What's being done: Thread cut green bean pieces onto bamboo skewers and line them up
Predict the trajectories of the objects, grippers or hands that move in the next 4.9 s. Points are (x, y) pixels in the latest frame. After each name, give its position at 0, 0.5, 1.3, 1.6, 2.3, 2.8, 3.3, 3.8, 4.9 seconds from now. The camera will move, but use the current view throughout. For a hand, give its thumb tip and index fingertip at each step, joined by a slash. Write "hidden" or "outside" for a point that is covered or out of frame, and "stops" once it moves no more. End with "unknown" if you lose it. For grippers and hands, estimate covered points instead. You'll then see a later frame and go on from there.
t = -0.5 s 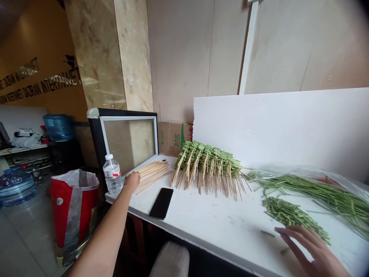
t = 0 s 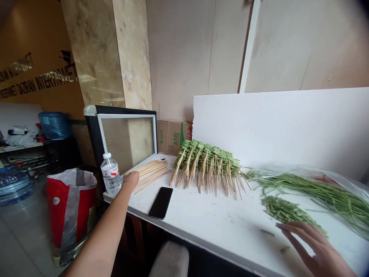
bamboo skewer: hidden (151, 157) (273, 204) (296, 219) (285, 217) (283, 218) (275, 215) (275, 221) (259, 210)
cut green bean piece: hidden hidden (361, 217) outside (367, 225) (354, 228) (342, 227) (345, 230) (268, 209)
left hand: (140, 180)/(138, 177) (145, 171)/(145, 170) (250, 208)/(245, 218) (257, 218)/(252, 228) (255, 217)/(250, 225) (251, 216)/(249, 223) (239, 212)/(240, 214) (230, 217)/(244, 223) (234, 216)/(237, 226)
right hand: (288, 237)/(279, 226) (293, 230)/(289, 223) outside/(351, 213) outside/(359, 220) outside/(353, 222) (366, 230)/(341, 224) (358, 229)/(336, 223) (363, 233)/(339, 227) (295, 250)/(289, 243)

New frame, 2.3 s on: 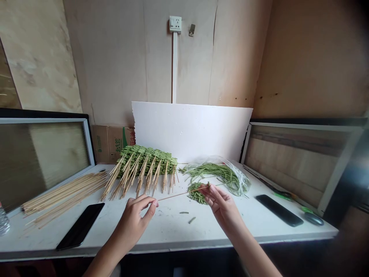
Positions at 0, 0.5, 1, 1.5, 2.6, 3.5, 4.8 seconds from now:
bamboo skewer: (179, 195) (178, 196) (175, 196) (176, 200) (172, 195) (179, 200) (179, 203)
cut green bean piece: (208, 185) (206, 189) (203, 190) (202, 192) (178, 192) (185, 198) (185, 202)
cut green bean piece: (192, 220) (192, 220) (192, 220) (192, 220) (191, 221) (203, 189) (202, 194)
left hand: (157, 202)/(158, 210) (155, 203)/(157, 209) (150, 202)/(152, 204) (143, 209)/(154, 210) (153, 207)/(156, 214) (156, 210)/(159, 216) (153, 215)/(159, 218)
right hand: (210, 186)/(206, 185) (208, 188)/(203, 188) (206, 189)/(203, 189) (205, 190)/(201, 191) (191, 215)/(189, 212) (207, 187)/(203, 189) (204, 191)/(200, 192)

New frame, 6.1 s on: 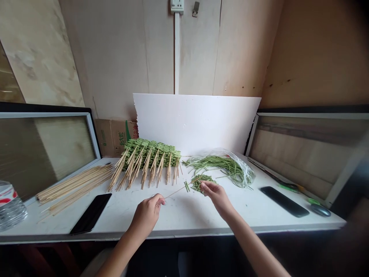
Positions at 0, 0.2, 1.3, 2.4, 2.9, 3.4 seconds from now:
bamboo skewer: (181, 189) (181, 189) (185, 193) (185, 193) (185, 194) (186, 195)
cut green bean piece: (186, 186) (186, 186) (189, 191) (190, 191) stops
cut green bean piece: (188, 185) (188, 186) (192, 190) (191, 191) (191, 191) (194, 192)
cut green bean piece: (202, 184) (206, 182) (207, 182) (209, 182) (208, 183) (196, 192)
left hand: (159, 199)/(163, 205) (161, 200)/(164, 206) (163, 204)/(167, 209) (162, 204)/(167, 208) (161, 205)/(167, 209) (165, 206)/(170, 210)
right hand: (201, 184)/(198, 183) (208, 180)/(204, 183) (209, 179)/(204, 182) (209, 181)/(206, 182) (208, 182)/(205, 183) (197, 191)/(194, 193)

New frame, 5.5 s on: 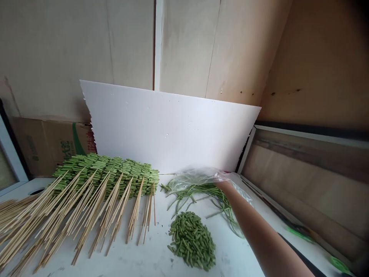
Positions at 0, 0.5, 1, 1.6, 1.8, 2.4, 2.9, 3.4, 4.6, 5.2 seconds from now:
long green bean: hidden hidden (214, 173) outside outside outside outside outside outside outside

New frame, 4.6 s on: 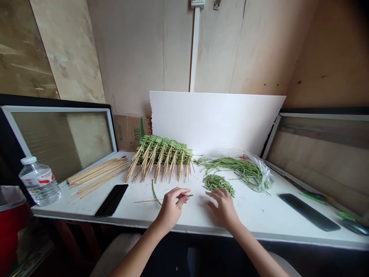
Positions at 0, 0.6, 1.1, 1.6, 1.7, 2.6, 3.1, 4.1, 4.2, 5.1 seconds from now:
long green bean: (164, 203) (167, 203) (166, 207) (162, 206) (162, 206) (165, 203) (163, 203) (165, 205) (162, 206) (164, 195)
left hand: (188, 195)/(191, 191) (192, 200)/(196, 201) (191, 206)/(198, 214) (188, 198)/(195, 193) (188, 200)/(195, 191) (194, 207)/(198, 210) (190, 200)/(195, 201) (192, 205)/(194, 207) (191, 205)/(195, 207) (182, 196)/(189, 198)
right hand: (205, 199)/(204, 196) (200, 201)/(199, 201) (199, 210)/(199, 216) (207, 196)/(209, 200) (207, 197)/(209, 202) (198, 205)/(198, 208) (207, 194)/(207, 197) (199, 204)/(197, 204) (197, 207)/(197, 207) (211, 192)/(208, 195)

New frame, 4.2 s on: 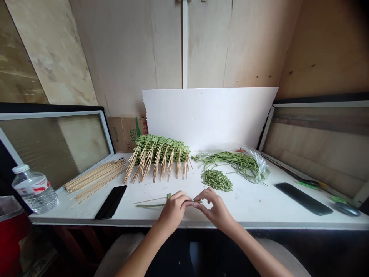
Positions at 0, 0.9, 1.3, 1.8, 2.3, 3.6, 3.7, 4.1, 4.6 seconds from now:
long green bean: (161, 205) (162, 193) (164, 196) (169, 199) (166, 196) (182, 199) (180, 199) (172, 200) (165, 200)
left hand: (189, 201)/(194, 203) (180, 193)/(187, 194) (183, 198)/(193, 192) (189, 202)/(192, 202) (189, 204)/(193, 213) (189, 202)/(192, 200) (189, 201)/(192, 201) (190, 206)/(196, 213) (183, 195)/(190, 194)
right hand: (195, 202)/(195, 203) (209, 187)/(206, 190) (207, 190)/(206, 194) (196, 200)/(195, 201) (195, 205)/(195, 209) (198, 199)/(196, 200) (197, 201)/(196, 200) (196, 204)/(195, 210) (207, 190)/(206, 191)

